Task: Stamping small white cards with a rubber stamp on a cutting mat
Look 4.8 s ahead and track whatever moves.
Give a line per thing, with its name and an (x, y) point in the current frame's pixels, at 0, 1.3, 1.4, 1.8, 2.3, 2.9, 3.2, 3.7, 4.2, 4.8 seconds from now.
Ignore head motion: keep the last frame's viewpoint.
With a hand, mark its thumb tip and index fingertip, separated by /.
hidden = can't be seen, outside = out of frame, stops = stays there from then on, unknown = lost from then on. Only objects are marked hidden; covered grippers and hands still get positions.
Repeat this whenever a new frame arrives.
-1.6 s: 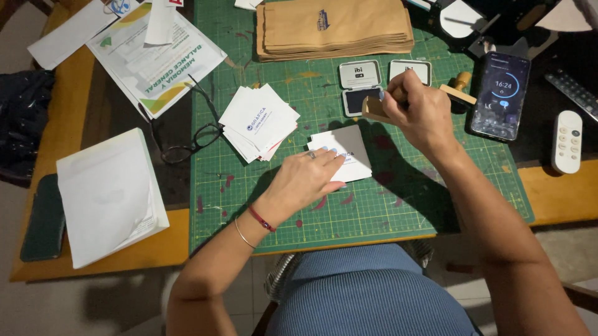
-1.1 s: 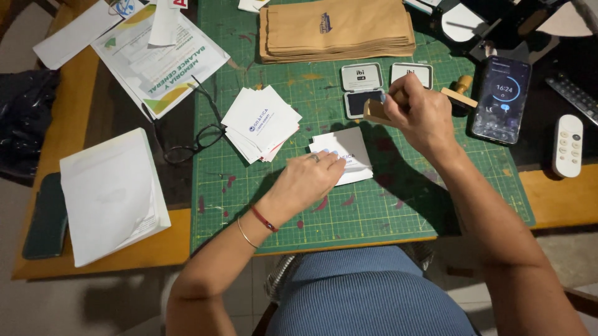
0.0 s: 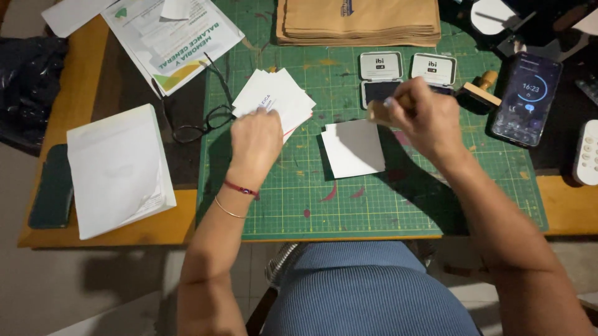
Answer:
wooden rubber stamp: (386, 112) (359, 140) (357, 139) (357, 142) (395, 107) (402, 102) (423, 85) (433, 85) (430, 85) (389, 106)
small white card: (354, 147) (354, 147) (354, 147) (354, 147) (354, 147) (356, 142) (335, 109) (280, 108) stops
left hand: (276, 127)/(272, 128) (344, 174)/(342, 107) (343, 174)/(341, 107) (347, 175)/(341, 107) (347, 177)/(345, 111) (344, 158)/(350, 140) (314, 117)/(318, 105) (278, 126)/(265, 137) (347, 174)/(341, 111) (343, 172)/(337, 105)
right hand: (391, 104)/(399, 94) (351, 137)/(361, 126) (349, 137)/(358, 130) (348, 141)/(362, 133) (400, 97)/(407, 86) (406, 93)/(413, 84) (437, 73)/(445, 64) (443, 74)/(454, 71) (443, 75)/(453, 71) (396, 99)/(408, 88)

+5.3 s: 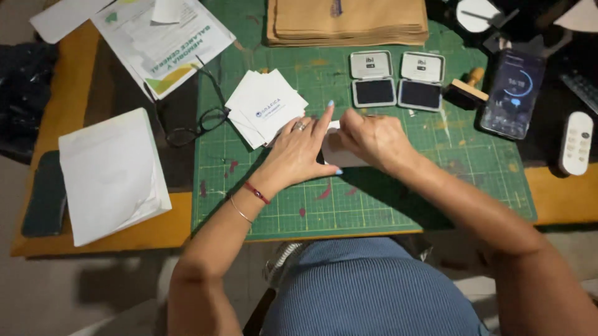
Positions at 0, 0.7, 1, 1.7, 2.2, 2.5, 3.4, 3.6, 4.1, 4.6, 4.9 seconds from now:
wooden rubber stamp: (348, 139) (372, 120) (400, 96) (426, 77) (416, 95) (419, 92) (350, 137) (355, 134) (380, 133) (349, 141) (347, 142)
small white card: (342, 152) (342, 152) (348, 145) (274, 113) (270, 108) stops
left hand: (336, 175)/(330, 109) (339, 177)/(339, 121) (336, 172)/(345, 140) (262, 130)/(267, 137) (318, 143)/(311, 118) (329, 152)/(323, 119) (333, 177)/(326, 111) (333, 176)/(326, 111) (309, 147)/(313, 141) (335, 175)/(324, 109) (334, 176)/(329, 111)
right hand: (340, 141)/(351, 132) (377, 115)/(383, 102) (406, 87)/(415, 78) (439, 66)/(451, 61) (421, 86)/(433, 80) (424, 85)/(437, 77) (351, 134)/(359, 122) (360, 130)/(363, 117) (379, 111)/(378, 110) (351, 139)/(353, 124) (345, 139)/(351, 126)

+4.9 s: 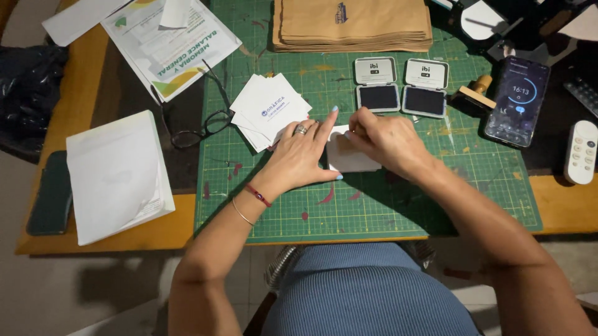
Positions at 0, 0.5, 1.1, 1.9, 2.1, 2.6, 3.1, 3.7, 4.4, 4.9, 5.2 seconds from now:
wooden rubber stamp: (353, 141) (349, 143) (349, 144) (423, 93) stops
small white card: (351, 152) (351, 152) (351, 152) (357, 144) (358, 144) (295, 72) (280, 107) (282, 102) (286, 105) (290, 105) (277, 114)
left hand: (339, 176)/(334, 110) (338, 177)/(336, 112) (340, 179)/(336, 117) (338, 173)/(345, 132) (338, 170)/(345, 131) (258, 90)/(263, 75) (260, 109)/(262, 103) (303, 111)/(263, 64) (306, 125)/(282, 63) (313, 123)/(287, 65) (249, 112)/(282, 69)
right hand: (351, 139)/(357, 125) (345, 144)/(358, 136) (349, 144)/(355, 127) (429, 80)/(442, 76) (429, 83)/(441, 76) stops

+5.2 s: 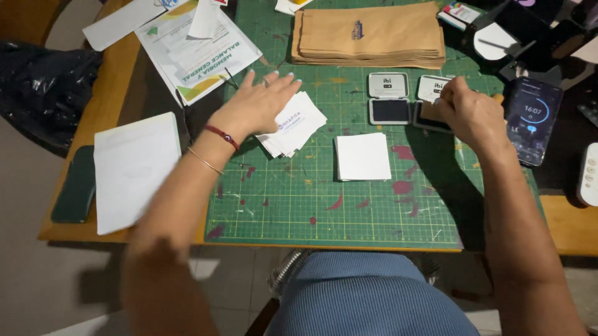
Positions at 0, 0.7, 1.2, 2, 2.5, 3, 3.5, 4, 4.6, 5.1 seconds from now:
wooden rubber stamp: (432, 111) (432, 111) (432, 111) (432, 111) (432, 110) (433, 110) (444, 108) stops
small white card: (293, 121) (299, 123) (300, 124) (298, 126) (303, 117) (308, 120) (308, 119) (300, 115) stops
left hand: (266, 119)/(300, 80) (291, 127)/(326, 117) (294, 121)/(318, 114) (294, 122)/(325, 118) (314, 136)/(300, 76) (318, 131)/(309, 80) (321, 127)/(305, 81) (331, 148)/(325, 103) (344, 151)/(341, 116) (341, 150)/(339, 119)
right hand: (441, 102)/(451, 96) (440, 103)/(451, 97) (438, 104)/(449, 97) (437, 103)/(447, 96) (440, 99)/(449, 93) (443, 99)/(448, 89) (512, 74)/(536, 46) (564, 106)/(567, 66) (562, 106)/(577, 63) (583, 128)/(595, 96)

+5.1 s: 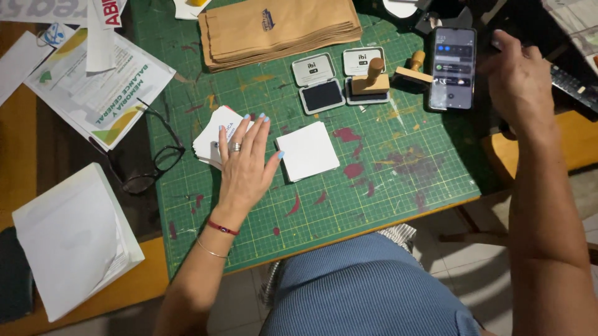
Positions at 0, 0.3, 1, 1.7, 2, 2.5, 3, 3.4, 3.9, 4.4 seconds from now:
right hand: (499, 66)/(500, 32) (495, 71)/(492, 28) (474, 79)/(479, 38) (476, 79)/(483, 48) (480, 81)/(486, 46) (479, 81)/(485, 49) (468, 89)/(458, 48) (489, 83)/(483, 40) (478, 66)/(487, 36) (451, 54)/(455, 28)

